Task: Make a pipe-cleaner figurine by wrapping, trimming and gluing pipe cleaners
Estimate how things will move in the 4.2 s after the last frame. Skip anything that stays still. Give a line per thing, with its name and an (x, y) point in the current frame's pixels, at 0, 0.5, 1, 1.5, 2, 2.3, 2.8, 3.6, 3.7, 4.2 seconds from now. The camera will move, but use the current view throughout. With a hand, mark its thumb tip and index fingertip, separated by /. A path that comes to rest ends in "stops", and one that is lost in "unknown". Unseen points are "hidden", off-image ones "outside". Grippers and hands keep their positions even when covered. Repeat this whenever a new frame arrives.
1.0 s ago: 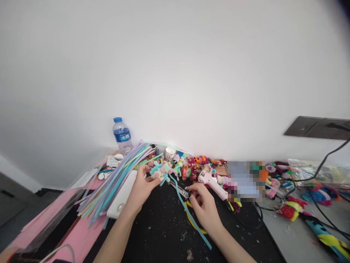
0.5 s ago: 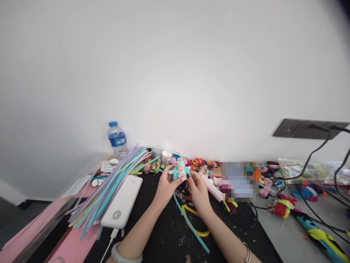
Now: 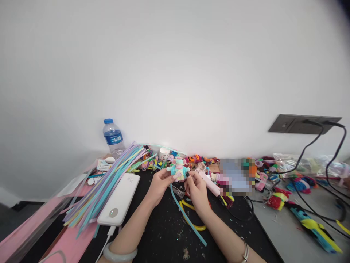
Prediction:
teal and pink pipe-cleaner figurine: (178, 169) (179, 169) (177, 169) (176, 168) (167, 164) (164, 164) (166, 166) (162, 165) (163, 164) (170, 167)
pink hot glue gun: (208, 182) (208, 182) (208, 182) (208, 182) (204, 178) (208, 169) (206, 163) stops
teal pipe cleaner: (184, 215) (184, 215) (184, 215) (184, 215) (184, 215) (184, 215) (184, 215) (180, 196) (191, 186) (188, 200)
left hand: (178, 176)/(178, 168) (175, 173)/(176, 167) (174, 173)/(174, 166) (173, 171)/(172, 166) (166, 167)/(165, 165) (163, 167)/(162, 166) (165, 168)/(164, 168) (161, 165)/(161, 163) (164, 166)/(162, 161) (166, 168)/(168, 166)
right hand: (187, 174)/(186, 178) (187, 174)/(184, 174) (186, 174)/(183, 172) (185, 175)/(182, 172) (212, 186)/(211, 178) (214, 178)/(212, 168) (209, 167)/(210, 160) (187, 201)/(181, 201) (197, 190)/(193, 188) (191, 202)/(185, 199)

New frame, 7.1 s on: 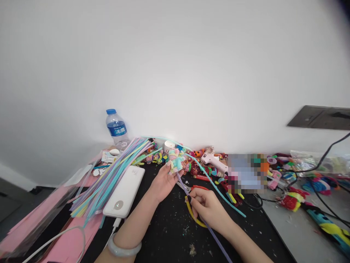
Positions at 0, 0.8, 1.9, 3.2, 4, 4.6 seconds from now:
teal and pink pipe-cleaner figurine: (176, 161) (200, 219) (192, 179) (176, 170) (182, 171) (182, 171)
red and yellow handled scissors: (192, 195) (192, 195) (192, 195) (192, 195) (192, 195) (207, 205)
purple pipe cleaner: (208, 226) (191, 250) (228, 244) (198, 228) (192, 179) (154, 234)
left hand: (171, 162)/(175, 161) (194, 224)/(203, 210) (196, 186)/(192, 174) (178, 171)/(173, 162) (190, 180)/(194, 182) (180, 183)/(181, 192)
right hand: (189, 198)/(190, 204) (195, 190)/(202, 187) (210, 183)/(207, 183) (210, 178)/(211, 177) (203, 189)/(202, 184) (223, 221)/(221, 217)

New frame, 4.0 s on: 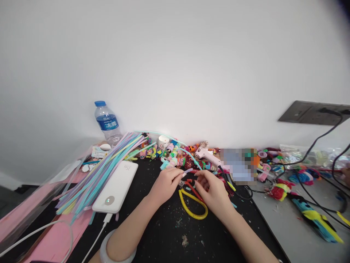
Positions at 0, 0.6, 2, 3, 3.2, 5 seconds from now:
red and yellow handled scissors: (186, 189) (199, 198) (199, 203) (200, 208) (201, 210) (199, 213)
purple pipe cleaner: (186, 172) (146, 227) (156, 228) (154, 230) (154, 230) (152, 233)
left hand: (183, 174)/(187, 176) (173, 177)/(174, 186) (176, 181)/(177, 189) (177, 185)/(178, 193) (176, 185)/(177, 194) (177, 192)/(179, 202)
right hand: (196, 182)/(195, 177) (215, 211)/(213, 208) (201, 211)/(204, 211) (202, 221)/(205, 221) (203, 231)/(204, 220) (196, 221)/(204, 235)

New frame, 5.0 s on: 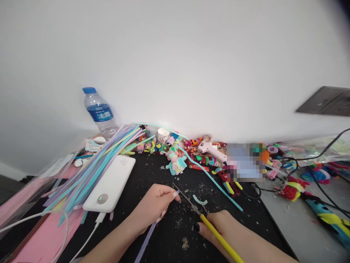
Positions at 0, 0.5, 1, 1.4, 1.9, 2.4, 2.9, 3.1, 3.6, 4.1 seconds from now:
red and yellow handled scissors: (202, 217) (210, 212) (203, 218) (202, 215) (201, 214) (200, 214) (198, 213) (205, 216) (190, 210) (189, 208)
purple pipe cleaner: (149, 235) (149, 235) (149, 233) (150, 233) (149, 233) (149, 233) (146, 233) (139, 233) (118, 228) hidden
left hand: (178, 191)/(179, 201) (177, 187)/(180, 197) (174, 185)/(175, 195) (175, 185)/(174, 196) (175, 185)/(175, 196) (174, 186)/(174, 197) (175, 189)/(177, 199) (170, 186)/(171, 196) (156, 154)/(160, 154) (167, 157)/(164, 155)
right hand: (198, 224)/(207, 238) (207, 227)/(214, 235) (203, 238)/(205, 224) (201, 231)/(206, 224) (201, 229)/(206, 224) (201, 225)/(203, 223) (198, 225)/(207, 238) (206, 225)/(217, 235) (199, 220)/(199, 210) (220, 170)/(217, 174)

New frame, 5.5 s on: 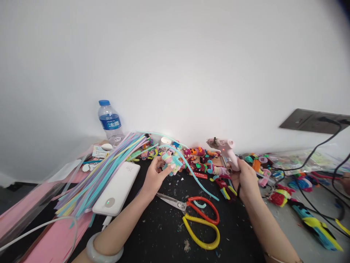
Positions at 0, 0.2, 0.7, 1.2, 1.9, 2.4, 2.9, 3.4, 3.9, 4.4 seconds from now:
teal and pink pipe-cleaner figurine: (172, 162) (173, 161) (175, 166) (176, 171) (176, 172) (176, 172) (176, 172) (176, 172) (169, 165) (159, 160)
pink hot glue gun: (227, 152) (235, 147) (219, 172) (212, 175) (211, 175) (212, 175) (212, 175) (212, 176) (216, 170) (216, 166)
left hand: (173, 165)/(169, 159) (175, 165)/(170, 159) (178, 170)/(171, 163) (179, 175)/(173, 163) (180, 175)/(174, 164) (180, 175)/(174, 164) (180, 176)/(174, 164) (179, 177)/(174, 164) (172, 167)/(165, 159) (163, 160)/(155, 154)
right hand: (238, 157)/(232, 162) (242, 155)/(234, 158) (211, 178)/(209, 179) (205, 180)/(203, 191) (204, 181)/(204, 196) (204, 181)/(206, 197) (204, 181)/(206, 196) (203, 182)/(209, 197) (212, 178)/(213, 170) (218, 176)/(221, 165)

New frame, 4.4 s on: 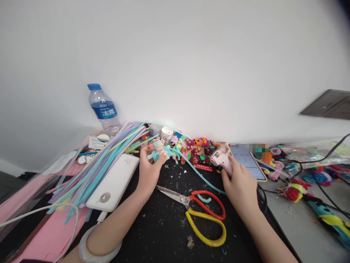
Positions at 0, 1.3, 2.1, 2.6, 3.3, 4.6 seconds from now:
teal and pink pipe-cleaner figurine: (159, 152) (161, 151) (172, 158) (179, 169) (180, 171) (181, 174)
left hand: (164, 152)/(155, 146) (165, 152)/(157, 147) (176, 161)/(169, 151) (182, 172)/(179, 159) (182, 175)/(180, 161) (184, 177)/(182, 164)
right hand: (225, 169)/(229, 158) (174, 175)/(174, 176) (196, 174)/(191, 175) (202, 171)/(197, 171) stops

